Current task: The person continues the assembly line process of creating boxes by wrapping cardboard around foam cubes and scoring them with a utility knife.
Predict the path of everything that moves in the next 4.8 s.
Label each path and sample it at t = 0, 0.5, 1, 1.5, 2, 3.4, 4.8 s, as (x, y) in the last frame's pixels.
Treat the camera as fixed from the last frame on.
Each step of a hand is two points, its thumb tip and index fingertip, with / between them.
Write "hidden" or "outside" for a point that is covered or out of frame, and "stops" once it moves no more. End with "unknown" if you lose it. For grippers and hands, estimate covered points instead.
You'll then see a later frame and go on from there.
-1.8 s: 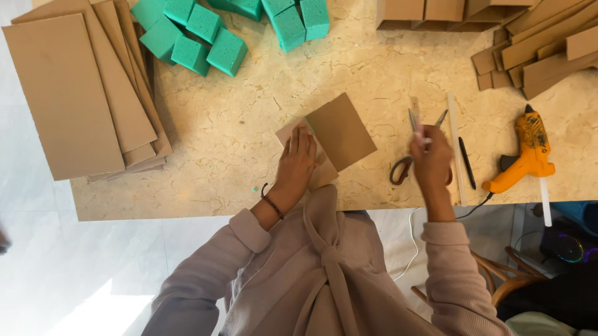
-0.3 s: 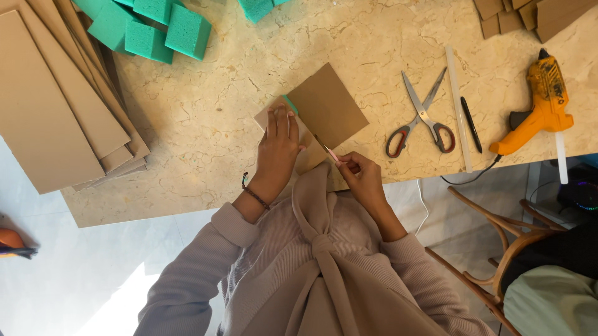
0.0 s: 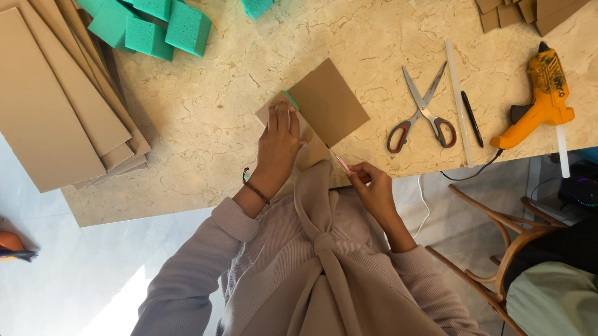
scored brown cardboard sheet: (314, 118) (312, 119) (307, 125) (305, 141) (315, 117) (312, 124) (312, 126)
green foam block: (291, 100) (290, 103) hidden hidden hidden (271, 113) hidden
pink utility knife: (344, 165) (421, 97) (403, 111) (403, 111) (403, 111) (317, 106) (413, 97)
left hand: (302, 148)/(292, 115) (287, 159)/(289, 119) (280, 159)/(292, 120) (296, 175)/(296, 135) (318, 147)/(308, 126) (307, 137)/(312, 127) (299, 143)/(306, 134)
right hand: (348, 177)/(350, 173) (419, 116)/(426, 107) (329, 118)/(334, 111) (311, 130)/(314, 122) (300, 167)/(321, 127) (321, 129)/(323, 121) (413, 120)/(419, 115)

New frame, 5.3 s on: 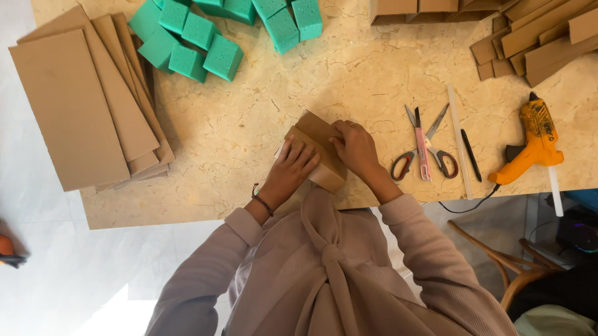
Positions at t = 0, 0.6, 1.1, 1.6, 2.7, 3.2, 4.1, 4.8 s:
scored brown cardboard sheet: (320, 152) (319, 159) (309, 175) (346, 191) (408, 191) (433, 195) (327, 160) (252, 158)
green foam block: hidden hidden (333, 194) (374, 221) (415, 189) (448, 202) (364, 144) (351, 164)
left hand: (311, 166)/(318, 159) (313, 157)/(331, 138) (339, 237)/(326, 171) (376, 260)/(364, 192) (397, 194)/(374, 170) (416, 210)/(402, 169) (286, 196)/(291, 188) (235, 226)/(231, 213)
right hand: (335, 145)/(334, 134) (311, 179)/(326, 150) (319, 202)/(335, 162) (327, 214)/(352, 170) (408, 224)/(445, 194) (457, 176)/(464, 168) (382, 135)/(374, 109) (420, 129)/(425, 128)

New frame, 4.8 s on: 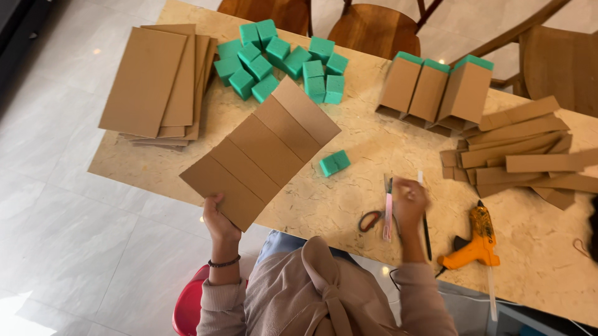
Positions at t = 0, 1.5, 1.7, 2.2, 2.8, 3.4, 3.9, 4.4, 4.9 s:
scored brown cardboard sheet: (261, 155) (397, 142) (415, 158) (436, 182) (442, 192) (437, 186) (423, 182) (432, 184) (430, 187)
orange hot glue gun: (480, 239) (535, 264) (463, 233) (399, 227) (392, 226) (410, 218) (455, 212) (496, 223) (469, 220)
left hand: (222, 199)/(223, 192) (340, 181)/(345, 171) (355, 196)/(366, 181) (358, 214)/(369, 220) (363, 223)/(371, 229) (361, 218)/(360, 226) (358, 218)/(369, 221) (356, 220)/(356, 229) (360, 226)/(378, 219)
right hand: (392, 185)/(396, 184) (505, 281)/(498, 269) (438, 251)/(430, 241) (382, 253)/(377, 247) (377, 256)/(372, 251) (393, 241)/(386, 243) (432, 235)/(420, 239) (464, 239)/(459, 230) (446, 238)/(436, 236)

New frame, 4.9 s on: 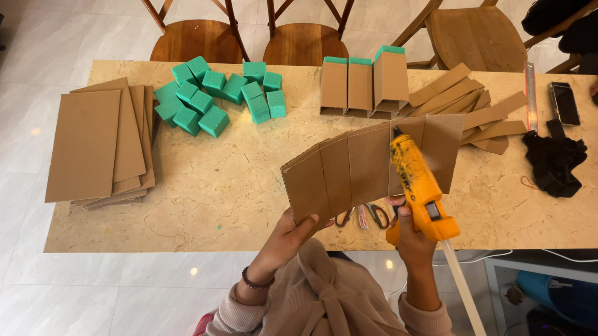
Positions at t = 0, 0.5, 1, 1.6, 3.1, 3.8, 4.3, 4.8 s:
scored brown cardboard sheet: (371, 166) (365, 167) (367, 166) (368, 163) (335, 138) (327, 137) (303, 147) (221, 170)
orange hot glue gun: (420, 187) (419, 183) (445, 179) (466, 178) (444, 192) (441, 188) (443, 181) (439, 205)
left hand: (323, 220)/(337, 209) (320, 221)/(335, 212) (324, 223)/(335, 213) (325, 221)/(337, 209) (303, 204)/(307, 187) (296, 204)/(297, 183) (276, 208)/(277, 192) (185, 224)/(192, 219)
right hand: (405, 209)/(397, 210) (407, 207)/(408, 203) (429, 203)/(426, 198) (450, 198)/(434, 203) (431, 210)/(414, 223) (432, 206)/(413, 219) (444, 186)/(432, 191) (442, 205)/(455, 229)

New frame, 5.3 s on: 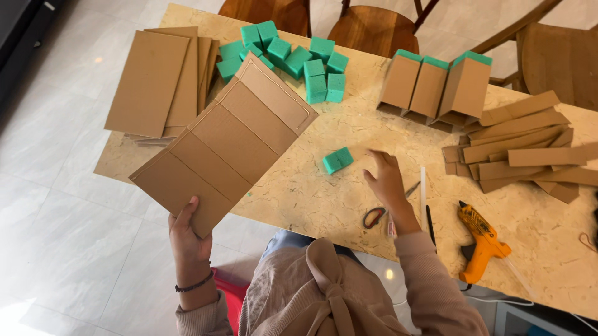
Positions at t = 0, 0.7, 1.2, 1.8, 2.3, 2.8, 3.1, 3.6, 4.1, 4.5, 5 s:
scored brown cardboard sheet: (225, 145) (317, 131) (376, 151) (363, 152) (364, 154) (364, 156) (374, 157) (390, 157) (376, 144) (373, 148) (344, 159)
green foam block: (337, 161) (445, 73) (331, 80) (311, 86) (312, 87) (309, 89) (312, 88) (319, 95) (291, 90) (331, 90) (329, 105)
left hand: (194, 204)/(186, 199) (259, 154)/(262, 140) (319, 148)/(329, 125) (310, 149)/(318, 125) (312, 152)/(319, 144) (311, 154)/(317, 140) (313, 150)/(321, 136) (308, 151)/(312, 134) (290, 146)/(293, 128) (314, 144)/(311, 105) (316, 142)/(306, 129)
right hand: (366, 175)/(367, 154) (441, 106)/(476, 60) (353, 112)/(356, 67) (338, 117)/(337, 76) (337, 119)/(337, 79) (333, 119)/(332, 80) (330, 120)/(329, 79) (373, 73)/(360, 57) outside/(592, 18) (419, 121)/(375, 112) (384, 132)/(350, 133)

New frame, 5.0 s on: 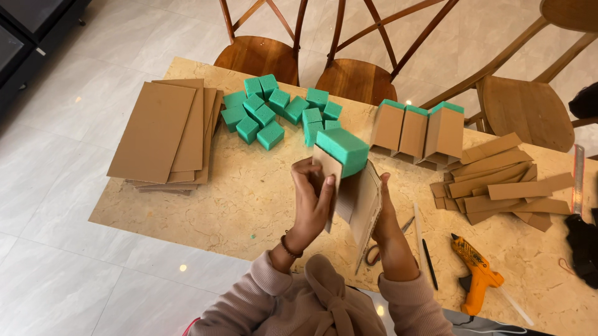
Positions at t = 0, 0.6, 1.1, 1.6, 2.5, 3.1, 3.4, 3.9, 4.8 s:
scored brown cardboard sheet: (353, 198) (349, 202) (336, 200) (320, 203) (320, 212) (324, 216) (319, 214) (321, 209) (312, 211)
green foam block: (342, 151) (357, 159) (350, 160) (337, 158) (333, 169) (338, 173) (332, 172) (334, 171) (317, 170)
left hand: (328, 183)/(317, 172) (336, 181)/(333, 152) (344, 190)/(331, 162) (330, 188)/(320, 163) (326, 196)/(321, 172) (329, 197)/(325, 174) (324, 199)/(322, 175) (323, 201)/(318, 171) (305, 194)/(311, 192)
right hand: (389, 174)/(354, 173) (384, 179)/(368, 166) (376, 188)/(359, 176) (342, 187)/(347, 169) (336, 197)/(343, 182) (342, 204)/(346, 184) (327, 203)/(345, 179) (334, 195)/(344, 178) (304, 197)/(338, 186)

